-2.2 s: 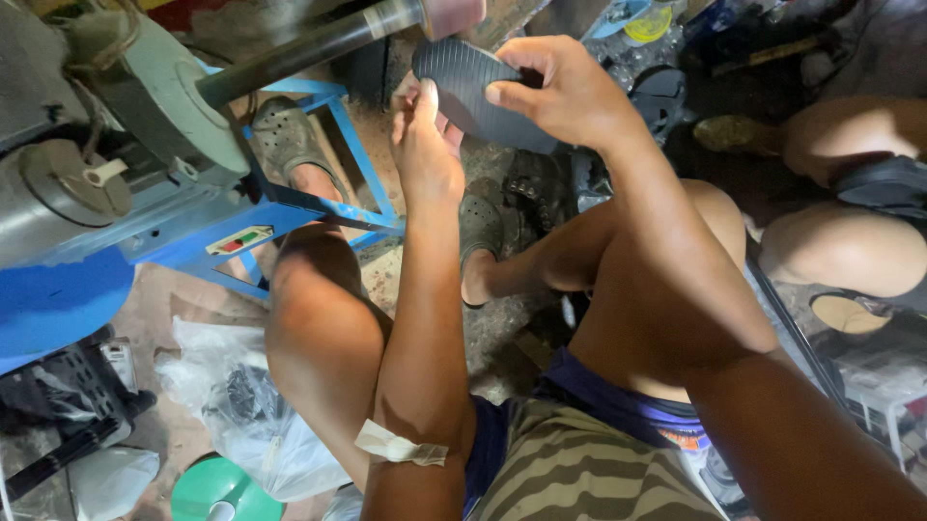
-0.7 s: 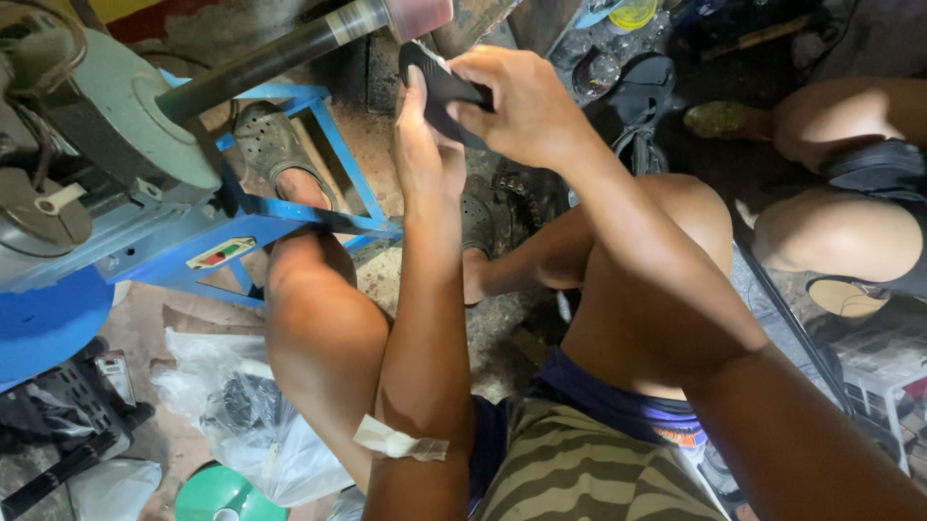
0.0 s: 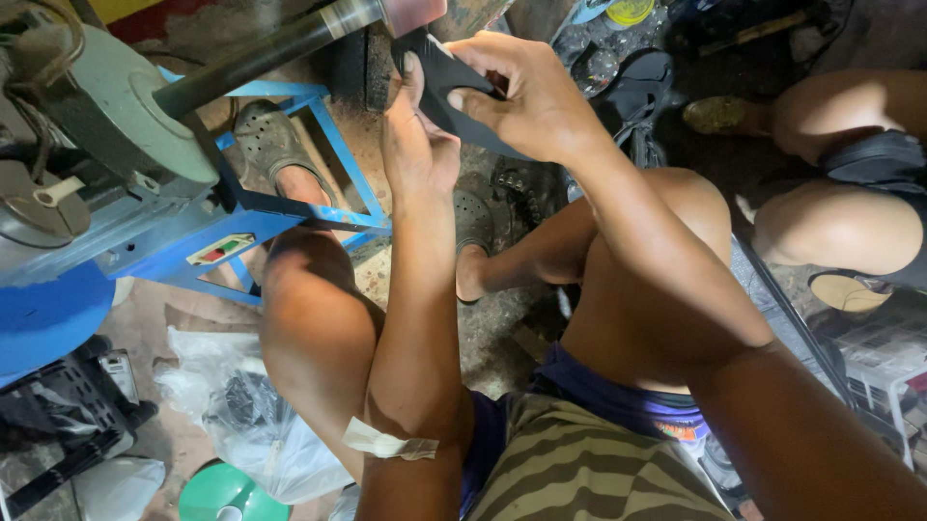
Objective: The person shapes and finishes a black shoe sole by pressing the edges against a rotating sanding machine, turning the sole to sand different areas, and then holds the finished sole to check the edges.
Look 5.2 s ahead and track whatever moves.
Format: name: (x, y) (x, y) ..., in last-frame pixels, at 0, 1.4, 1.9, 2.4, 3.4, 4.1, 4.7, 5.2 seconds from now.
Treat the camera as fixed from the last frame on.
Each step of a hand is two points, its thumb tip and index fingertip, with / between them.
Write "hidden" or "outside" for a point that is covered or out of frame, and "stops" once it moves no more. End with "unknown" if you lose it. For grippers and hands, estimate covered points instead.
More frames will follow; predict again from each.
black ribbed shoe sole: (452, 90) (459, 112) (459, 116) (460, 112) (447, 110) (445, 102) (411, 99) (412, 78)
left hand: (405, 62)/(418, 44) (408, 68)/(412, 45) (413, 70)/(412, 48) (412, 72)/(407, 49) (421, 72)/(417, 39) (436, 72)/(426, 51) (371, 92)/(368, 82) (384, 90)/(358, 74)
right hand: (453, 102)/(436, 55) (449, 113)/(424, 37) (432, 97)/(412, 43) (437, 89)/(424, 19) (436, 89)/(418, 37) (449, 90)/(430, 41) (439, 92)/(436, 90) (460, 88)/(463, 70)

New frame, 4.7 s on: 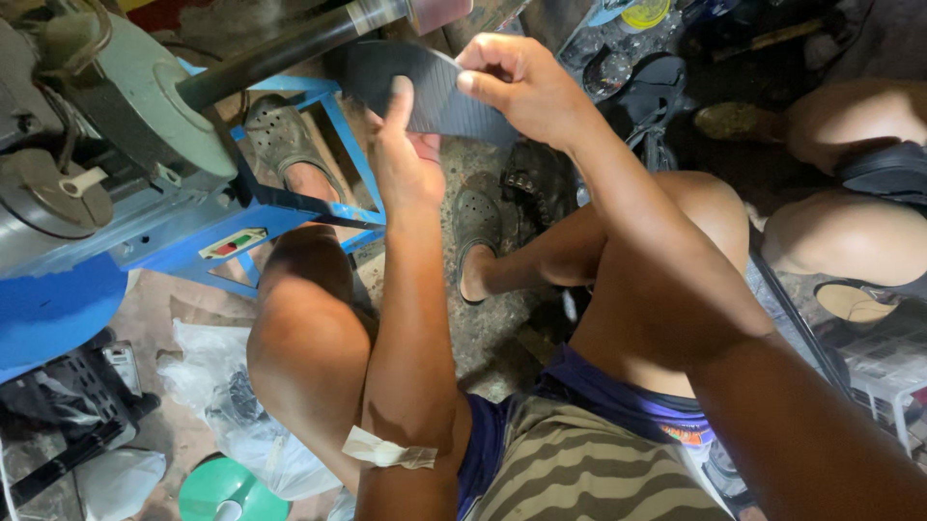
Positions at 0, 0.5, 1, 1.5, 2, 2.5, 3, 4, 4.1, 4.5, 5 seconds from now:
black ribbed shoe sole: (430, 93) (432, 71) (397, 62) (379, 56) (385, 70) (391, 65) (395, 65) (390, 67) (390, 64) (392, 69) (393, 62)
left hand: (391, 85)/(387, 74) (404, 83)/(377, 67) (390, 72)/(380, 54) (376, 72)/(374, 52) (387, 82)/(384, 65) (388, 81)/(385, 64) (392, 77)/(383, 59) (388, 76)/(383, 57) (391, 75)/(384, 55) (391, 78)/(393, 59) (392, 74)/(394, 58)
right hand: (460, 86)/(457, 84) (481, 82)/(484, 64) (448, 54)/(444, 58) (432, 35)/(421, 36) (434, 43)/(442, 68) (436, 37)/(435, 54) (437, 57)/(439, 60) (445, 48)/(433, 52) (447, 43)/(441, 54) (440, 48)/(432, 56) (430, 63)/(432, 61)

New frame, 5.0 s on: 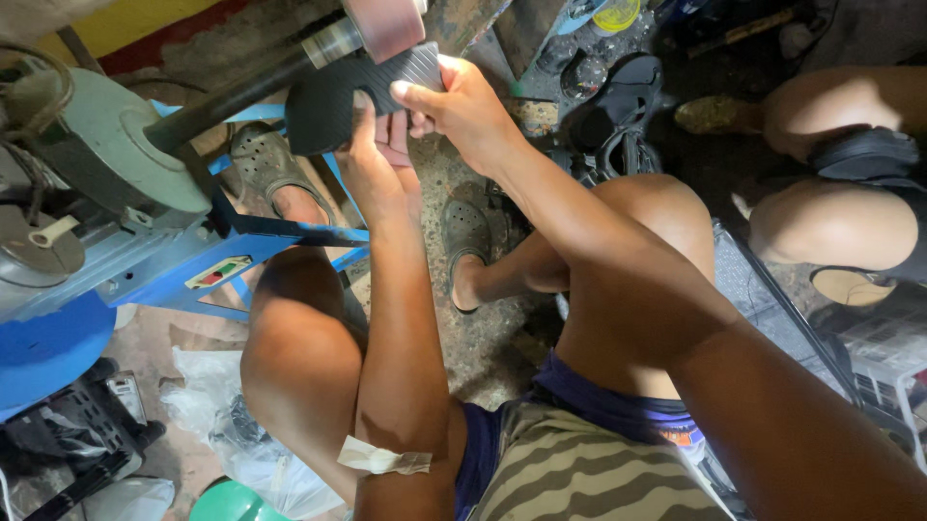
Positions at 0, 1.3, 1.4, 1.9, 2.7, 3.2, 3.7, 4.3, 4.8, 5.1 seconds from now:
black ribbed shoe sole: (361, 90) (408, 84) (406, 82) (401, 77) (422, 84) (417, 80) (427, 83) (429, 80) (449, 85) (435, 73)
left hand: (361, 101)/(364, 85) (383, 103)/(400, 97) (380, 101)/(399, 93) (369, 98)/(392, 89) (372, 109)/(395, 92) (373, 102)/(396, 87) (387, 102)/(403, 92) (395, 96)/(408, 85) (379, 100)/(383, 78) (385, 85)/(379, 73)
right hand: (396, 89)/(398, 87) (433, 82)/(433, 103) (429, 81)/(434, 110) (416, 83)/(423, 108) (428, 90)/(436, 111) (433, 82)/(433, 95) (433, 90)/(432, 93) (440, 86)/(441, 96) (460, 92)/(457, 90) (446, 83)/(442, 93)

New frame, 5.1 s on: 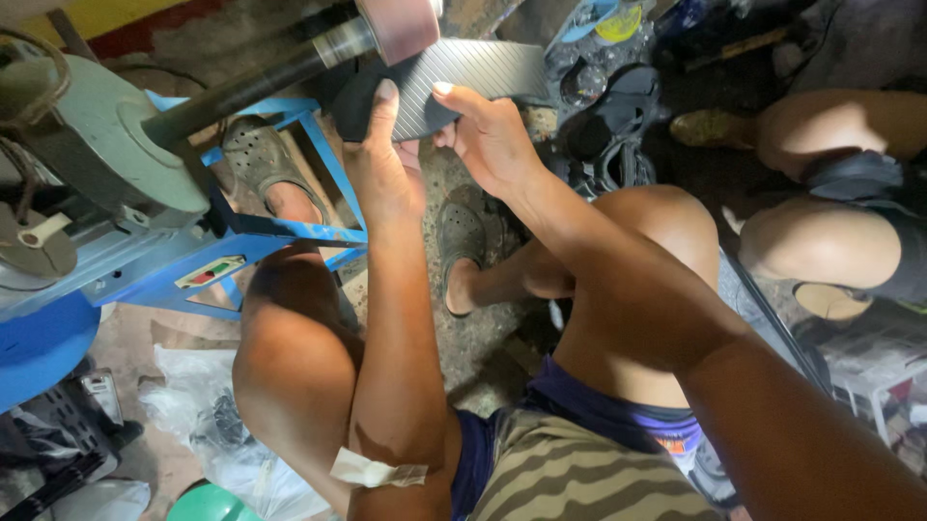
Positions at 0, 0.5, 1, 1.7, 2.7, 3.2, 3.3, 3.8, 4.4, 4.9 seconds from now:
black ribbed shoe sole: (435, 81) (444, 90) (435, 83) (446, 90) (451, 92) (449, 89) (454, 91) (466, 93) (470, 94) (463, 93)
left hand: (384, 91)/(378, 79) (399, 95)/(395, 82) (391, 91)/(386, 77) (406, 88)/(412, 81) (414, 90)/(419, 83) (413, 85)/(415, 78) (418, 86)/(419, 79) (433, 84)/(427, 78) (442, 79)/(450, 108) (433, 85)/(433, 90)
right hand: (445, 91)/(441, 101) (462, 92)/(447, 82) (441, 95)/(427, 90) (457, 101)/(443, 85) (466, 105)/(446, 102) (462, 103)/(444, 101) (470, 107)/(452, 98) (488, 113)/(462, 122) (489, 112)/(457, 147) (474, 116)/(442, 137)

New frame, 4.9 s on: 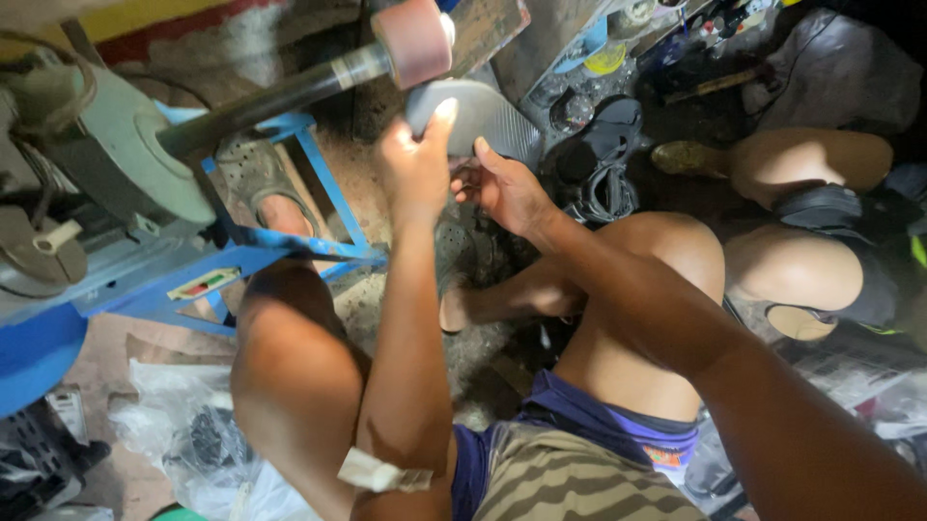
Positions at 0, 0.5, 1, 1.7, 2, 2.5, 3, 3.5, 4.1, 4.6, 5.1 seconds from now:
black ribbed shoe sole: (472, 119) (439, 145) (440, 159) (425, 146) (406, 131) (361, 118) (420, 133) (438, 159) (440, 154) (441, 158) (458, 193)
left hand: (446, 110)/(444, 114) (392, 142)/(384, 128) (396, 166)/(396, 159) (339, 133)/(347, 161) (370, 164)/(424, 167) (332, 138)/(341, 129) (426, 176)/(418, 209) (412, 135)/(411, 127) (417, 137)/(411, 110) (408, 129)/(420, 118) (421, 122)/(440, 130)
right hand: (482, 140)/(450, 158) (453, 153)/(439, 138) (452, 153)/(447, 139) (448, 123)/(438, 106) (423, 114)/(425, 95) (417, 103)/(407, 90) (417, 140)/(432, 140) (431, 122)/(429, 110) (436, 108)/(418, 103) (425, 123)/(410, 109) (452, 103)/(430, 86)

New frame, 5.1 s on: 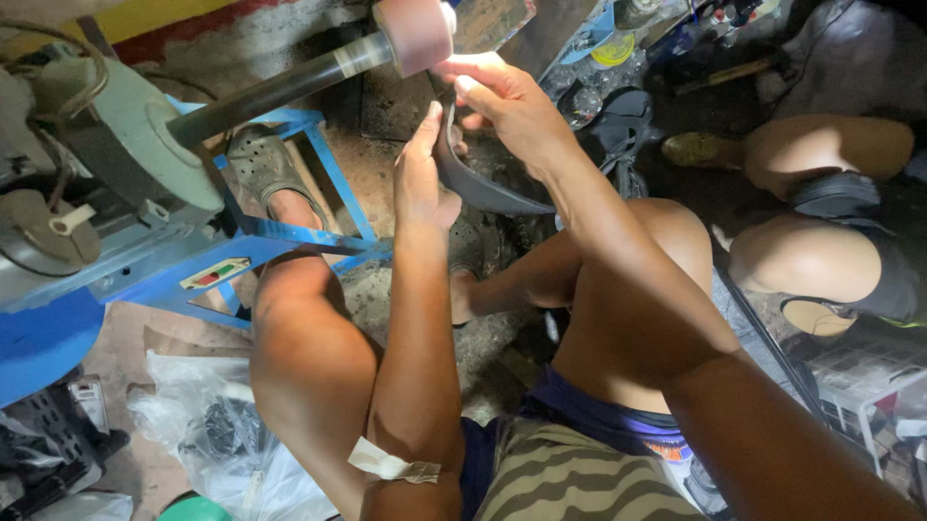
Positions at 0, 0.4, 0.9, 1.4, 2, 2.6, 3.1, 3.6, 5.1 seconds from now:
black ribbed shoe sole: (466, 177) (448, 201) (470, 175) (470, 163) (475, 169) (475, 165) (480, 176) (461, 155) (467, 161)
left hand: (429, 105)/(447, 113) (428, 109)/(441, 126) (426, 99)/(444, 95) (420, 93)/(439, 90) (427, 100)/(443, 94) (425, 90)/(440, 84) (433, 101)/(444, 97) (453, 126)/(442, 117) (424, 189)/(434, 195)
right hand: (458, 83)/(436, 67) (459, 101)/(443, 92) (448, 74)/(443, 77) (444, 70)/(442, 71) (450, 75)/(441, 70) (444, 74)/(434, 60) (452, 76)/(441, 71) (468, 98)/(448, 94) (471, 121)/(477, 133)

